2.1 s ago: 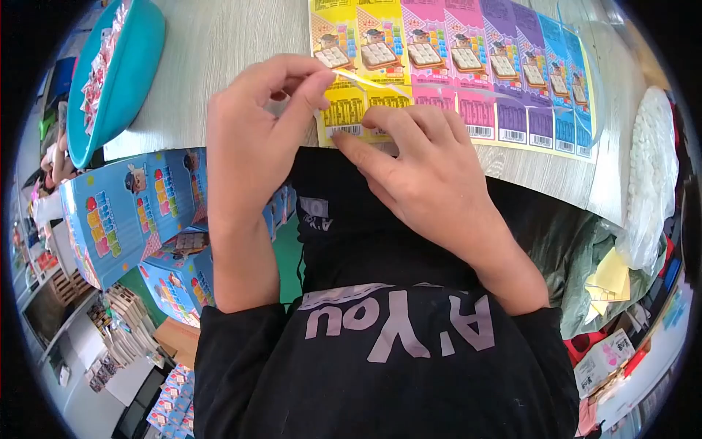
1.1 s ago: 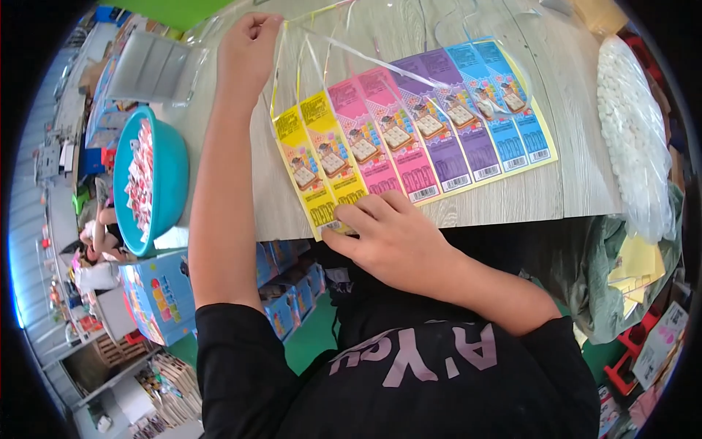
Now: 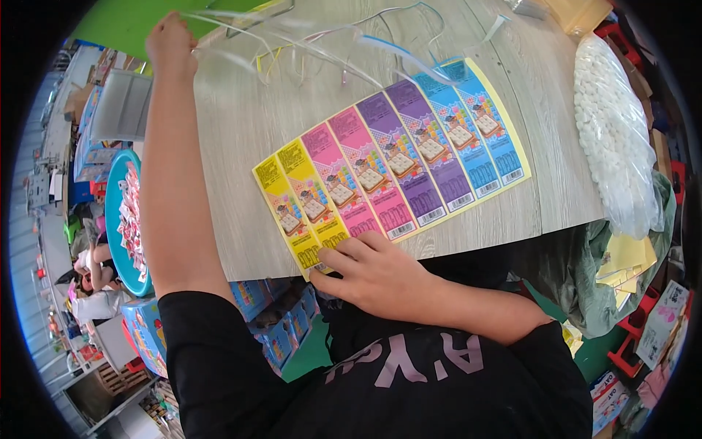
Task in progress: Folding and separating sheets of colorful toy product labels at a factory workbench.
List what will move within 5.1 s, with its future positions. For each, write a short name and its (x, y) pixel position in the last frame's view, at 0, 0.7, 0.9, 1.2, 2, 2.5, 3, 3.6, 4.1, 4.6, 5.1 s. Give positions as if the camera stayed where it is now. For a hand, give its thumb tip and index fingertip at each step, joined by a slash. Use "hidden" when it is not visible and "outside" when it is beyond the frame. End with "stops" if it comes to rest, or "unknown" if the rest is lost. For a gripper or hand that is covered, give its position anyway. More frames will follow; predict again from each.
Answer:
thin sticker waste trim: (324, 44) (241, 17) (233, 15) (129, 18) (182, 155) (159, 149) (163, 219) (189, 234) (209, 260) (219, 256) (259, 261)
left hand: (180, 10)/(188, 11) (110, 36)/(120, 26) (118, 26)/(117, 19) unknown
right hand: (343, 285)/(322, 276) (336, 286)/(319, 276) (335, 286)/(319, 275) (342, 269)/(315, 227) (152, 102)/(132, 88) (201, 13)/outside (171, 183)/(130, 195) (203, 279)/(130, 253) (218, 287)/(160, 264) (295, 270)/(240, 176) (332, 249)/(298, 124)

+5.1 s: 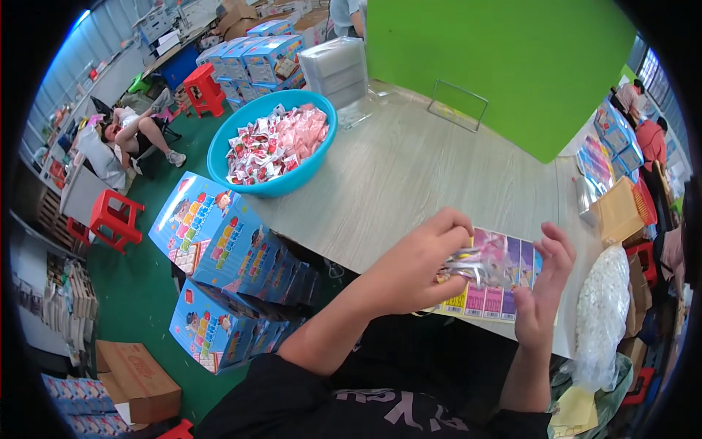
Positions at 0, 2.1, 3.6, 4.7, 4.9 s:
thin sticker waste trim: (474, 268) (449, 247) (474, 294) (477, 287) (463, 283)
left hand: (457, 280)/(461, 253) (457, 244)/(461, 243) (466, 257)/(478, 275) (462, 265)/(478, 277) (449, 248)/(467, 262)
right hand: (521, 279)/(543, 237) (460, 343)/(494, 278) (460, 303)/(462, 284) (464, 284)/(476, 265) (463, 294)/(476, 259)

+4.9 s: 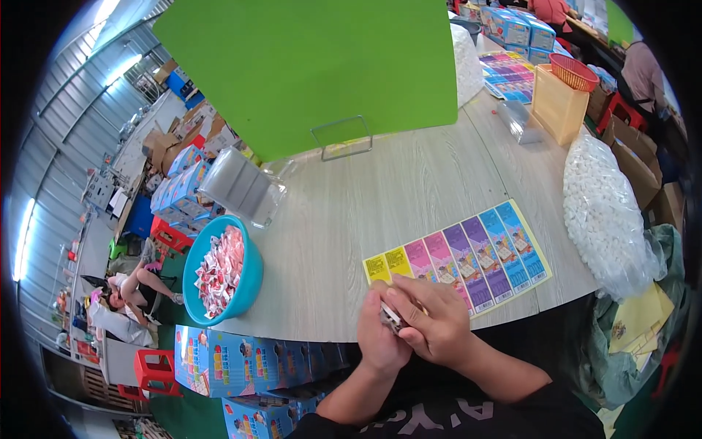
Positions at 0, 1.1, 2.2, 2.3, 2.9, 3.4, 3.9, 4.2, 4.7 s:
multicolored label sheet: (457, 268) (457, 268) (457, 268) (457, 268) (457, 268) (459, 260) (440, 267) (443, 267) (451, 267)
thin sticker waste trim: (393, 317) hidden hidden hidden (366, 359) (661, 316) hidden hidden hidden
left hand: (369, 292)/(394, 294) (355, 355)/(372, 276) (394, 317)/(417, 272) (393, 320)/(414, 271) (287, 313)/(338, 263) (403, 322)/(407, 296) (393, 318)/(397, 291) (398, 276)/(394, 244) (411, 281)/(401, 244)
right hand: (393, 329)/(387, 294) (368, 361)/(349, 320) (372, 389)/(351, 359) (373, 397)/(353, 366) (370, 387)/(351, 354) (650, 315)/(662, 307) (548, 315)/(549, 290) (437, 275)/(427, 241) (458, 263)/(445, 227)

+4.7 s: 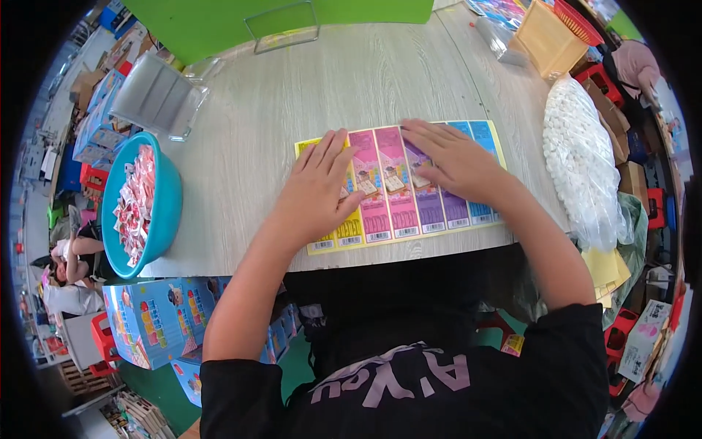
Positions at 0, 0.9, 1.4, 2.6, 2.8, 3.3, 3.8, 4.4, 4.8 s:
multicolored label sheet: (409, 177) (388, 182) (381, 188) (362, 196) stops
left hand: (361, 192)/(349, 146) (428, 191)/(423, 142) (315, 195)/(302, 149) (292, 207)/(274, 167) (292, 207)/(274, 167) (292, 206)/(273, 168) (288, 209)/(267, 167) (287, 212)/(270, 180) (296, 210)/(269, 172)
right hand: (419, 173)/(404, 129) (454, 173)/(458, 135) (447, 172)/(453, 136) (498, 174)/(509, 139) (492, 150)/(502, 118) (458, 91)/(467, 67) (441, 79)/(453, 58) (445, 82)/(457, 61) unknown

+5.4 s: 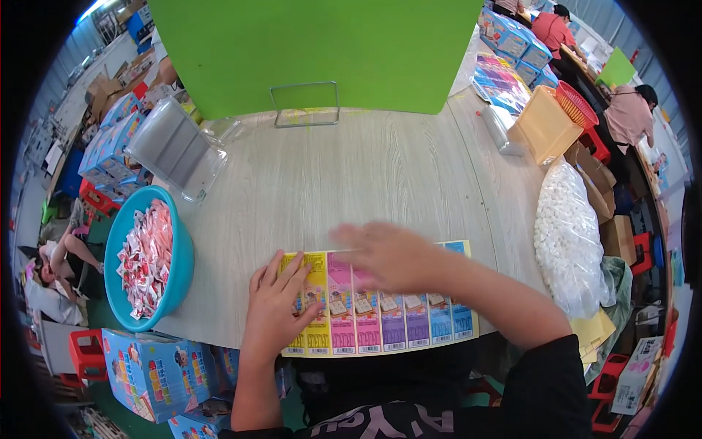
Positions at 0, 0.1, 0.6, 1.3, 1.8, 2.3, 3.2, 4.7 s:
multicolored label sheet: (378, 300) (380, 298) (378, 300) (381, 298) (381, 303) (385, 304) (406, 304) (386, 301)
left hand: (318, 304)/(306, 268) (317, 306)/(306, 269) (317, 307)/(306, 269) (316, 302)/(304, 262) (316, 304)/(303, 263) (315, 300)/(304, 262) (390, 303)/(384, 256) (407, 283)/(411, 255)
right hand: (361, 280)/(344, 248) (344, 297)/(327, 267) (333, 295)/(316, 273) (350, 291)/(331, 265) (448, 286)/(437, 260) (469, 284)/(465, 254) (462, 287)/(463, 251) (469, 260)/(473, 246)

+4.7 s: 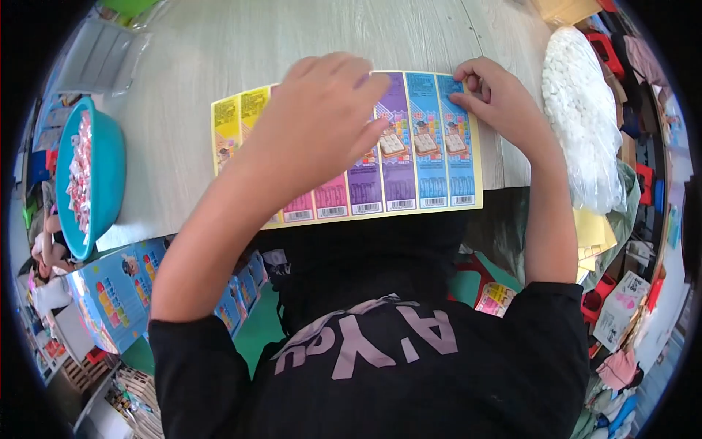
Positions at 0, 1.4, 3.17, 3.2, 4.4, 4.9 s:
multicolored label sheet: (346, 143) (324, 138) stops
left hand: (367, 112)/(370, 74) (345, 51)/(362, 30) (346, 48)/(339, 13) stops
right hand: (457, 95)/(461, 78) (389, 8)/(386, 11) (387, 8)/(386, 9) (387, 9)/(386, 9) (389, 24)/(397, 20) (389, 23)/(393, 16)

